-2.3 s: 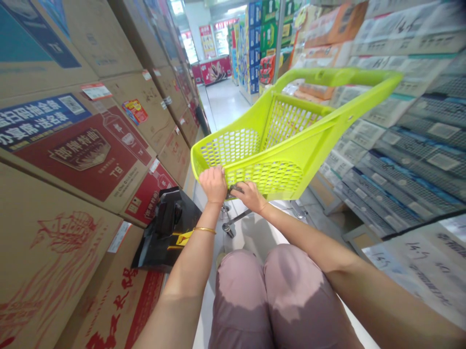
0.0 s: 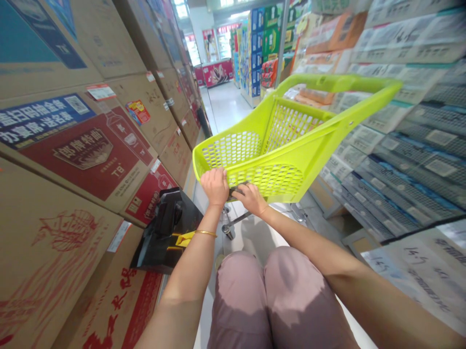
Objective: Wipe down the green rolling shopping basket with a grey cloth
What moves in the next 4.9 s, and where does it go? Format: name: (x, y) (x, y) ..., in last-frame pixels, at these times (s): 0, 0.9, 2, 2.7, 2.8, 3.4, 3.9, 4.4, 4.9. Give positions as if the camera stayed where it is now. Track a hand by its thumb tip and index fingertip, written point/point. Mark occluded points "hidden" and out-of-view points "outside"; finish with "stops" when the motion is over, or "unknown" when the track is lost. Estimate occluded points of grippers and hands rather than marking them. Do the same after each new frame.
green rolling shopping basket: (269, 149) (270, 149) (265, 154) (263, 154) (262, 154) (259, 151) stops
grey cloth: (236, 191) (235, 182) (238, 175) (233, 171) (233, 173) (237, 188) (236, 181) (236, 188) (239, 197)
left hand: (225, 172)/(224, 171) (225, 173)/(225, 172) (220, 179)/(215, 170) (230, 186)/(228, 185) (230, 187)/(228, 186) (229, 188)/(227, 182) (229, 188)/(228, 185) (229, 190)/(228, 185) (229, 186)/(227, 183)
right hand: (237, 195)/(231, 194) (236, 188)/(230, 187) (244, 178)/(238, 173) (240, 176)/(232, 171) (238, 178)/(231, 174) (239, 195)/(235, 194) (242, 181)/(235, 177) (238, 191)/(234, 191) (239, 203)/(235, 203)

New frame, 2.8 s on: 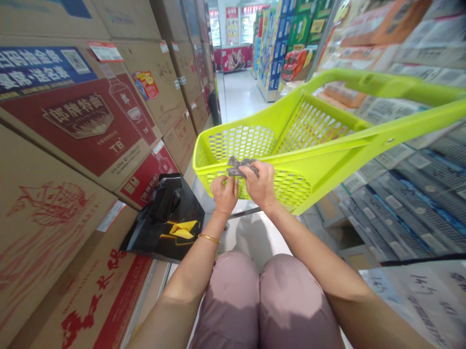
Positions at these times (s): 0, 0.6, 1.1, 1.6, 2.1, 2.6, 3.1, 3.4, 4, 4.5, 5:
grey cloth: (241, 167) (242, 183) (243, 176) (241, 183) (242, 194) (245, 172) (244, 188) (245, 193) (245, 166) (246, 191) (246, 168)
right hand: (247, 173)/(240, 168) (243, 192)/(238, 189) (250, 177)/(243, 172) (243, 187)/(238, 186) (241, 200)/(237, 198) (251, 174)/(243, 169) (245, 193)/(239, 191) (245, 198)/(240, 196) (252, 169)/(244, 164) (245, 196)/(239, 194) (251, 170)/(243, 165)

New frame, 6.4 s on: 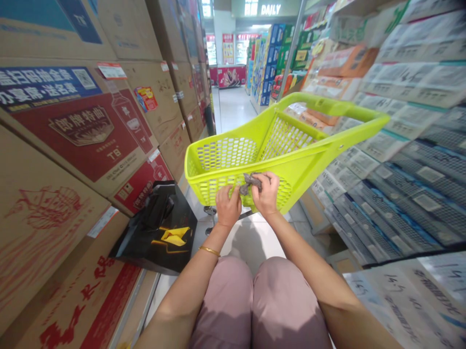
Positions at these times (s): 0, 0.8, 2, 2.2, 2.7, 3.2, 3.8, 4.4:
grey cloth: (250, 182) (246, 186) (239, 184) (242, 190) (245, 197) (240, 177) (243, 198) (237, 175)
right hand: (256, 184)/(253, 177) (247, 192)/(242, 188) (243, 188)/(239, 183) (243, 196)/(239, 192) (243, 201)/(239, 198) (244, 179)/(240, 174) (240, 202)/(237, 200) (242, 177)/(237, 170)

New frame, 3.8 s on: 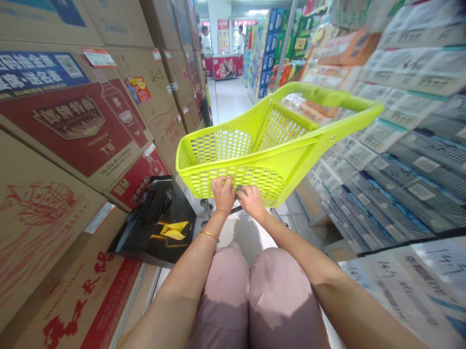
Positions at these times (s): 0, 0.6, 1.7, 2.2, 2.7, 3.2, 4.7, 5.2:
grey cloth: (241, 191) (234, 168) (252, 177) (253, 173) (248, 166) (236, 173) (234, 176) (238, 189)
left hand: (229, 183)/(233, 176) (229, 184)/(232, 180) (240, 191)/(243, 183) (243, 186)/(244, 177) (235, 185)/(235, 179) (226, 187)/(229, 182) (228, 186)/(229, 185) (228, 187)/(229, 181)
right hand: (239, 196)/(236, 193) (239, 170)/(235, 163) (254, 182)/(254, 173) (251, 184)/(254, 170) (249, 174)/(245, 163) (238, 181)/(235, 174) (236, 180)/(232, 176) (237, 192)/(234, 188)

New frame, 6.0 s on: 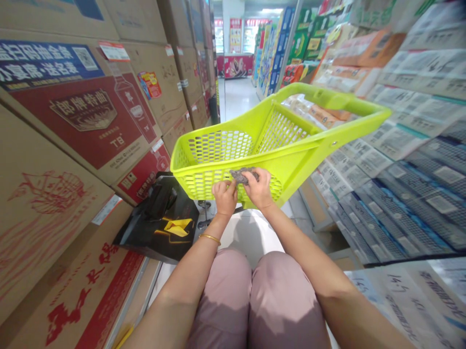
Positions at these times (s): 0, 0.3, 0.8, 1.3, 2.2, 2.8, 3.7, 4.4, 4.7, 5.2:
grey cloth: (242, 176) (244, 190) (245, 180) (243, 174) (250, 166) (246, 192) (241, 182) (260, 188) (262, 179) (250, 178)
left hand: (234, 187)/(236, 184) (234, 187)/(237, 181) (234, 186)/(237, 181) (234, 186)/(237, 183) (234, 186)/(238, 181) (233, 187)/(237, 180) (234, 187)/(237, 185) (248, 193)/(251, 185) (249, 190)/(251, 182) (244, 188)/(247, 186)
right hand: (245, 181)/(242, 174) (243, 196)/(239, 192) (246, 184)/(242, 177) (246, 177)/(242, 172) (251, 174)/(249, 164) (246, 197)/(242, 192) (245, 187)/(241, 181) (260, 191)/(258, 184) (264, 183)/(262, 175) (253, 182)/(250, 177)

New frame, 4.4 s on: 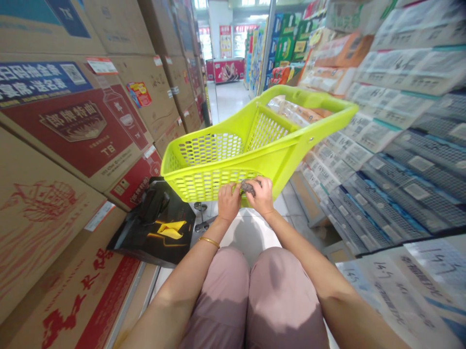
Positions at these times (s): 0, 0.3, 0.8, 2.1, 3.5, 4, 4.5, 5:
grey cloth: (248, 187) (249, 178) (238, 179) (237, 176) (243, 189) (242, 185) (244, 187) (246, 190)
right hand: (248, 190)/(246, 184) (251, 182)/(248, 174) (241, 182)/(238, 178) (239, 182)/(237, 177) (242, 193)/(239, 188) (241, 187)/(237, 181) (242, 192)/(238, 187) (245, 194)/(241, 189)

